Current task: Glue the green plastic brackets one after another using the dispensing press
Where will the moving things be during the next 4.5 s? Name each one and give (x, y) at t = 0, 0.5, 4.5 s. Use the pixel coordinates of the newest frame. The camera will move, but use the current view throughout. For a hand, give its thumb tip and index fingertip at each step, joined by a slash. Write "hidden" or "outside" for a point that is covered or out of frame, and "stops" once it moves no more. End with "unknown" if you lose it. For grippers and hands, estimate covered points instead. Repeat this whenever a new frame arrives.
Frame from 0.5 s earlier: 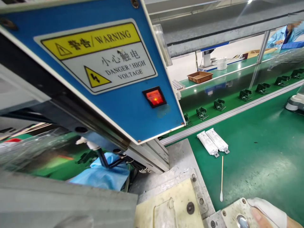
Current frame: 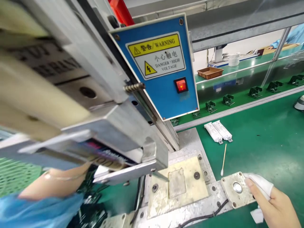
green plastic bracket: hidden (175, 202) (183, 187)
right hand: (246, 185)/(243, 185) (248, 178)/(248, 177) unknown

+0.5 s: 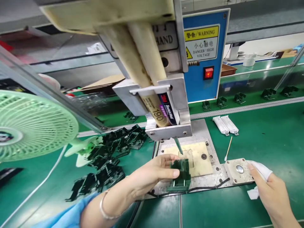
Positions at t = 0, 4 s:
green plastic bracket: (181, 175) (187, 165)
left hand: (181, 175)/(181, 163) (133, 181)/(132, 176)

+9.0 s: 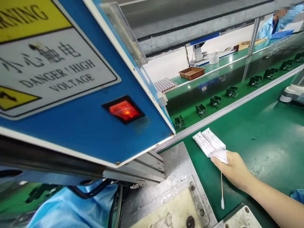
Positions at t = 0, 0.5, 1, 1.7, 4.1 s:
white wiping cloth: (219, 155) (223, 155) (231, 151) (228, 162) (228, 141)
right hand: (213, 158)/(221, 168) (216, 157)/(216, 160) (221, 153)/(223, 151) (218, 171)/(220, 165) (220, 141)/(224, 142)

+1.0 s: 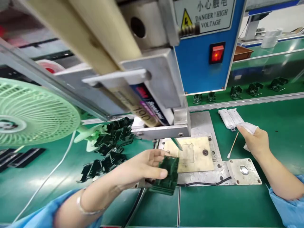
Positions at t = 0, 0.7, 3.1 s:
white wiping cloth: (248, 129) (242, 133) (247, 125)
green plastic bracket: (166, 175) (185, 153) (185, 153)
left hand: (166, 174)/(171, 158) (181, 167)/(171, 153) (133, 135)/(125, 129)
right hand: (238, 126)/(239, 128) (232, 134)/(233, 134) (240, 121)/(242, 125)

